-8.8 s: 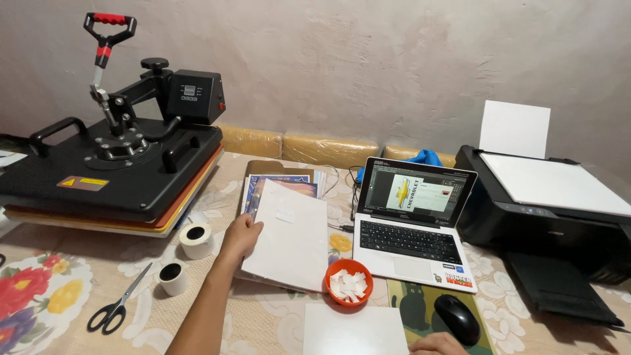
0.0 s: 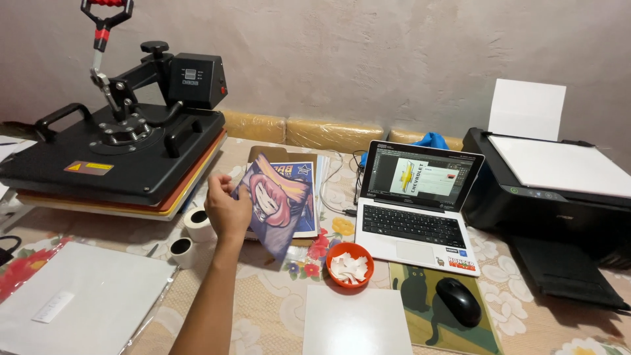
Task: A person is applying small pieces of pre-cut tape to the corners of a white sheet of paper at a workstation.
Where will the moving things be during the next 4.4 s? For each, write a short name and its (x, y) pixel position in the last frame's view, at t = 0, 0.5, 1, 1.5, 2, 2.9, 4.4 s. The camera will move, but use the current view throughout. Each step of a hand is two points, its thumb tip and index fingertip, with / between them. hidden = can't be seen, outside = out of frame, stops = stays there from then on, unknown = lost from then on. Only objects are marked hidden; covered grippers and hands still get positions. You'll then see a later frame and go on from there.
printed sheet with white back: (270, 205) (313, 304) (372, 352) (361, 353) (361, 353) (361, 314) (349, 341)
left hand: (243, 190)/(230, 182) outside outside (338, 327)/(319, 283) (335, 322)/(320, 293) (326, 308)/(325, 281) (323, 315)/(303, 280)

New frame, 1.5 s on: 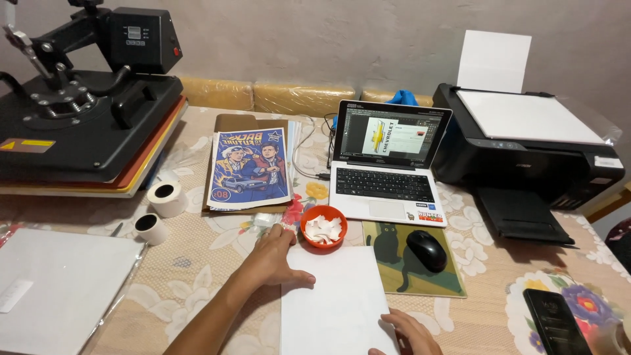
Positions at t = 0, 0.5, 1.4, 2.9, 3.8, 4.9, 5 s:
printed sheet with white back: (333, 304) (332, 302) (326, 265) (320, 293) (312, 289) stops
red bowl of tape pieces: (323, 228) (323, 228) (323, 228) (323, 228) (316, 224) (303, 199) (303, 199)
left hand: (313, 284)/(294, 246) (310, 279)/(294, 254) (297, 265)/(295, 240) (299, 274)/(278, 244) (327, 255)/(305, 219) (316, 220)/(300, 206) (315, 224)/(308, 215)
right hand: (367, 346)/(379, 316) (370, 342)/(392, 303) (364, 287)/(378, 263) (371, 340)/(377, 299) (346, 269)/(345, 252) (314, 202)/(314, 199) (319, 210)/(316, 207)

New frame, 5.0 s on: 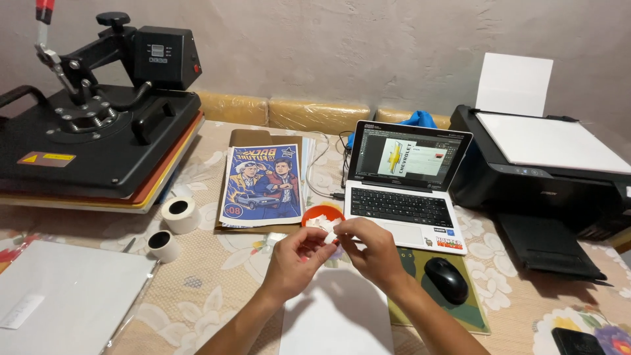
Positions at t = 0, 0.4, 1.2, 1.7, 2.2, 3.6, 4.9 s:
small strip of white tape: (330, 237) (340, 252) (342, 273) (342, 273) (347, 278) (392, 278) (402, 271)
left hand: (336, 249)/(327, 238) (338, 267)/(339, 264) (338, 275)/(345, 271) (339, 277)/(343, 278) (342, 282)/(345, 282) (345, 293)/(334, 272) (367, 310)/(363, 269)
right hand: (340, 235)/(337, 232) (351, 267)/(344, 259) (354, 283)/(347, 274) (351, 285)/(347, 278) (346, 285)/(347, 280) (403, 274)/(387, 282) (409, 268)/(391, 279)

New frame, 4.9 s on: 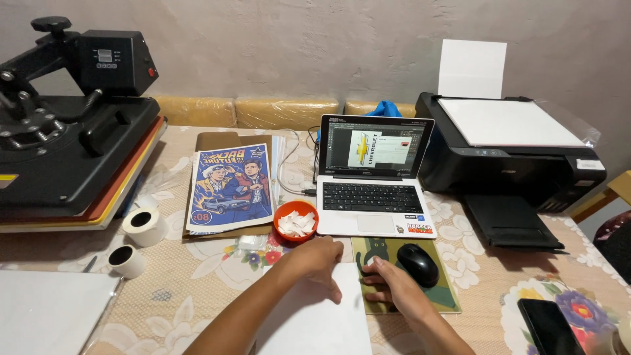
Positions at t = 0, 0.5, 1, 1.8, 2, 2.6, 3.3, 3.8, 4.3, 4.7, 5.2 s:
printed sheet with white back: (317, 318) (319, 317) (318, 306) (335, 316) (335, 308) (337, 301) (325, 280) (328, 287) (316, 296) (319, 297) (322, 296)
small strip of white tape: (371, 261) (369, 264) (390, 271) hidden hidden hidden (373, 303) (347, 244) (337, 309) (339, 313) (346, 311)
left hand: (338, 303)/(334, 263) (350, 303)/(348, 261) (308, 280)/(305, 257) (280, 301)/(273, 280) (281, 303)/(277, 269) (286, 307)/(279, 275) (289, 288)/(296, 267) (293, 292)/(301, 271) (297, 292)/(306, 288) (302, 293)/(307, 294) (307, 301)/(312, 282)
right hand: (377, 258)/(362, 270) (376, 261)/(361, 271) (392, 266)/(367, 268) (420, 339)/(413, 296) (398, 335)/(393, 298) (380, 324)/(383, 297) (387, 294)/(378, 268) (364, 241)/(363, 212) (345, 286)/(349, 255) (348, 289)/(348, 255) (354, 289)/(353, 264)

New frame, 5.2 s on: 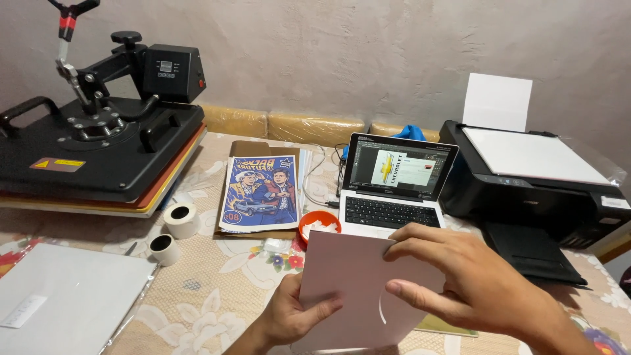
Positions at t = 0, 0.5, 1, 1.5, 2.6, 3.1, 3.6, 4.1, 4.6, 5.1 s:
printed sheet with white back: (357, 294) (359, 296) (360, 297) (363, 297) (388, 301) (389, 297) (388, 298) (390, 303) hidden hidden
small strip of white tape: (382, 308) (384, 306) (385, 310) (384, 309) (383, 211) (376, 232) (374, 237) (377, 246) hidden hidden
left hand: (337, 302)/(341, 285) (331, 267)/(343, 253) (334, 267)/(346, 258) (337, 269)/(348, 257) (348, 273)/(358, 258) (349, 270)/(357, 264) (351, 270)/(357, 266) (352, 274)/(361, 262) (376, 348)/(379, 332) outside/(382, 350)
right hand: (391, 287)/(388, 267) (392, 287)/(387, 266) (392, 290)/(387, 270) (392, 289)/(387, 270) (395, 206)/(383, 193) (384, 232)/(365, 212) (386, 238)/(364, 220) (387, 250)/(366, 233) outside/(413, 333) outside

